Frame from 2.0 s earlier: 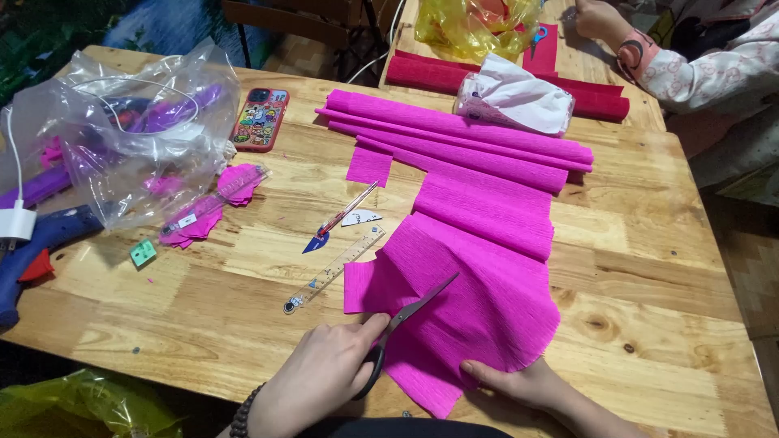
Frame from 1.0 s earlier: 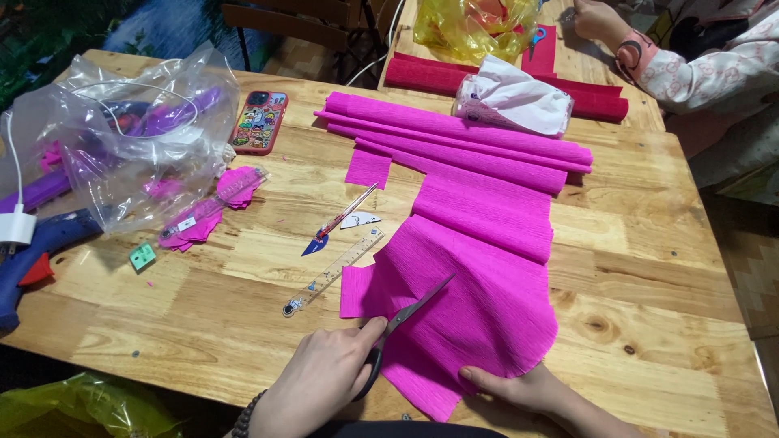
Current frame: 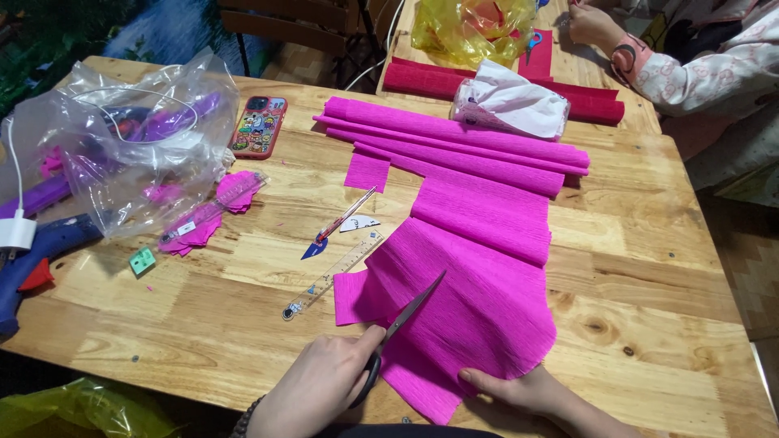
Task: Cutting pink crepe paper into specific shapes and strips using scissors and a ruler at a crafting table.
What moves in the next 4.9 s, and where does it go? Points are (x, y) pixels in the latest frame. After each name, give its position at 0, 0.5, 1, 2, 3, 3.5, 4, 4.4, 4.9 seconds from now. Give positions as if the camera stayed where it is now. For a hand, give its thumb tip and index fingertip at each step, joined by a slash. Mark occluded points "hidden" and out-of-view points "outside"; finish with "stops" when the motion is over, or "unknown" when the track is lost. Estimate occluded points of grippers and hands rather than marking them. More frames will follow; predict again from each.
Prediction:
black-handled scissors: (392, 331) (392, 334) (394, 332) (377, 347) (394, 337) stops
left hand: (372, 361)/(378, 349) (378, 364)/(373, 352) (382, 358)/(379, 346) (354, 379)/(363, 360) (369, 369)/(372, 356) (368, 367)/(373, 353) (372, 367)/(376, 351) (373, 368)/(375, 351) (369, 362)/(373, 352)
right hand: (465, 374)/(462, 358) (466, 375)/(462, 353) (464, 380)/(463, 356) (511, 340)/(501, 332) (484, 353)/(494, 367) (479, 358)/(491, 368) (479, 359)/(490, 374) (481, 359)/(484, 352) (481, 360)/(486, 359)

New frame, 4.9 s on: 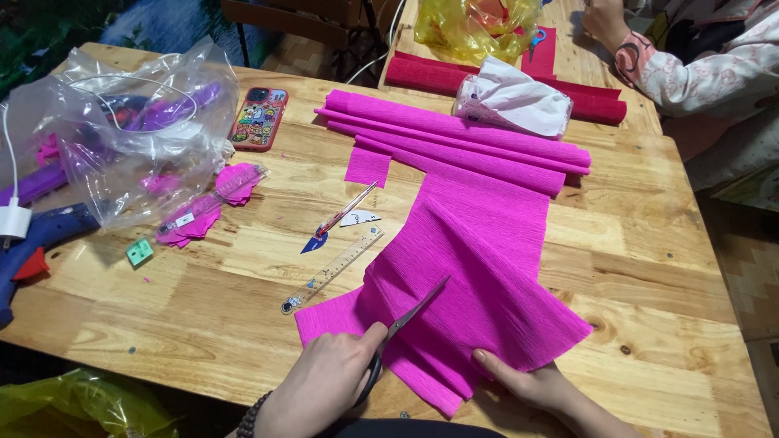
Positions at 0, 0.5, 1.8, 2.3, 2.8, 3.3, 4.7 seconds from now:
left hand: (369, 357)/(373, 347) (371, 358)/(375, 345) (379, 354)/(383, 343) (380, 351)/(388, 336) (390, 346)/(391, 339) (388, 346)/(388, 340) (382, 355)/(385, 345)
right hand: (480, 357)/(485, 355) (481, 356)/(484, 340) (476, 366)/(470, 352) (476, 369)/(470, 361) (473, 368)/(474, 372) (472, 368)/(477, 378) (471, 369)/(475, 372)

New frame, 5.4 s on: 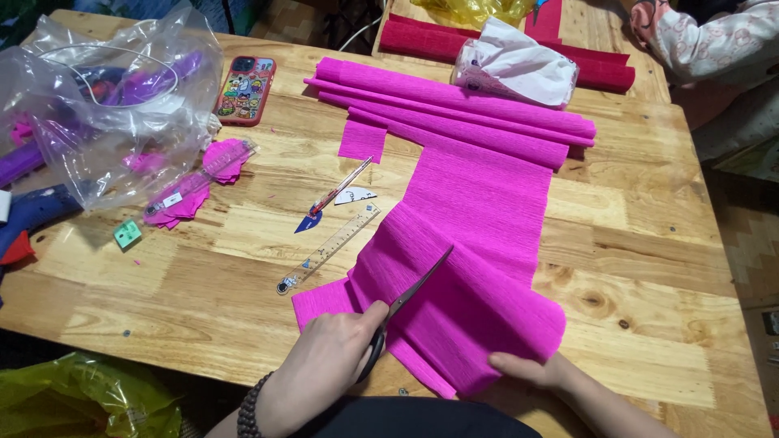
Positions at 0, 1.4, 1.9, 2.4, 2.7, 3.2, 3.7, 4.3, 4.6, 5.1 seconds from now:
black-handled scissors: (394, 308) (393, 316) (394, 313) (392, 314) (390, 315) (389, 315) (388, 315) (388, 317) (383, 320) (391, 315)
left hand: (372, 336)/(378, 322) (364, 347)/(367, 334) (366, 345)/(371, 328) (361, 344)/(367, 334) (367, 342)/(368, 335) (366, 342)/(369, 334) (369, 341)/(366, 336) (370, 346)/(371, 336) (367, 350)/(360, 342) (390, 345)/(372, 335)
right hand: (494, 360)/(487, 322) (471, 342)/(478, 358) (472, 339)/(472, 345) (473, 342)/(478, 351) (473, 341)/(472, 347) (470, 342)/(483, 363) (471, 342)/(479, 354) (469, 341)/(486, 371) (471, 345)/(471, 339) (467, 352)/(461, 343)

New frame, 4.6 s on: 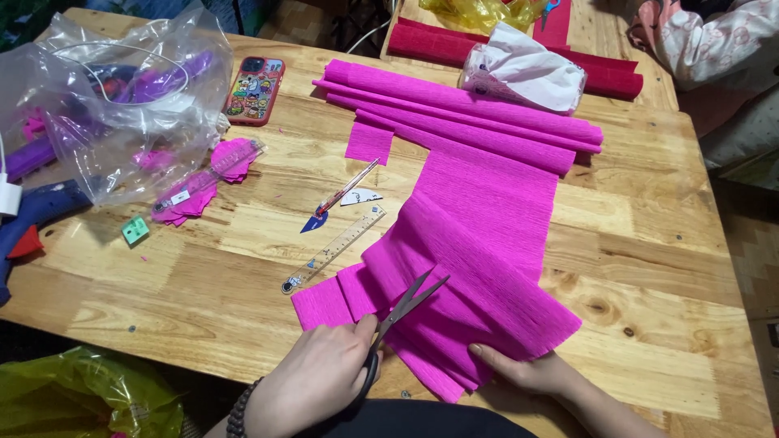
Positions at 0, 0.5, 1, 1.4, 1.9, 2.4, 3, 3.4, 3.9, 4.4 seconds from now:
black-handled scissors: (388, 322) (397, 318) (396, 319) (393, 322) (393, 319) (393, 319) (394, 318) (392, 318) (391, 319) (405, 322)
left hand: (372, 352)/(365, 345) (396, 348)/(377, 337) (393, 350)/(375, 334) (383, 354)/(373, 336) (381, 350)/(378, 331) (378, 346)/(382, 324) (376, 347)/(384, 328) (376, 344)/(379, 331) (380, 346)/(379, 334) (398, 350)/(392, 326)
right hand: (475, 350)/(475, 344) (472, 357)/(465, 348) (505, 383)/(490, 352) (495, 330)/(488, 310) (488, 337)/(498, 325) (483, 340)/(493, 327) (484, 341)/(494, 320) (484, 342)/(495, 328) (482, 342)/(491, 317) (477, 358)/(488, 356)

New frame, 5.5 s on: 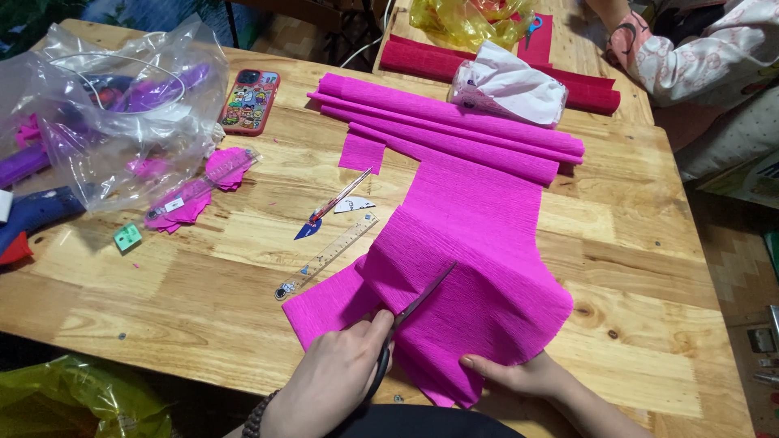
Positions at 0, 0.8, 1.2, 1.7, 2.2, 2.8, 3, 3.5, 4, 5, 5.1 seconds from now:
black-handled scissors: (398, 320) (399, 321) (397, 321) (393, 321) (381, 329) (388, 320) (392, 316) stops
left hand: (389, 347)/(387, 332) (388, 346)/(388, 332) (387, 348)/(388, 333) (385, 349)/(383, 335) (371, 357)/(371, 345) (377, 349)/(375, 330) (380, 345)/(377, 328) (380, 340)/(380, 329) stops
right hand: (467, 361)/(472, 355) (466, 361)/(470, 358) (463, 362)/(471, 359) (493, 377)/(486, 329) (487, 319)/(497, 291) (476, 336)/(487, 306) (474, 337)/(484, 313) stops

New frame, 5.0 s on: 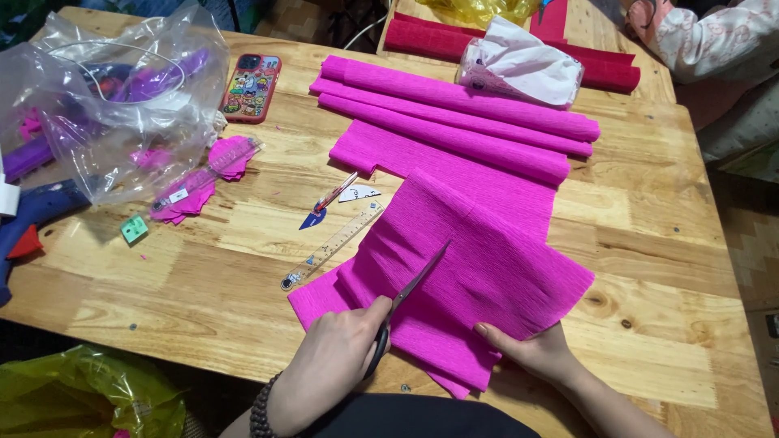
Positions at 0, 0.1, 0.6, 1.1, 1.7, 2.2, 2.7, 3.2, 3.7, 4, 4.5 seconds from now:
left hand: (378, 331)/(382, 319) (379, 332)/(382, 317) (377, 332)/(383, 313) (377, 330)/(388, 298) (378, 328)/(391, 304) (383, 325)/(392, 307) (379, 329)/(390, 309) (374, 329)/(390, 307) (372, 329)/(386, 308) (373, 329)/(385, 312) (382, 335)/(379, 323)
right hand: (482, 328)/(491, 300) (482, 327)/(493, 303) (482, 327)/(491, 306) (478, 336)/(488, 340) (476, 338)/(481, 331) (477, 338)/(481, 311) (476, 337)/(480, 311) (476, 338)/(480, 311) (475, 338)/(478, 316) (474, 337)/(480, 310) (471, 348)/(474, 325)

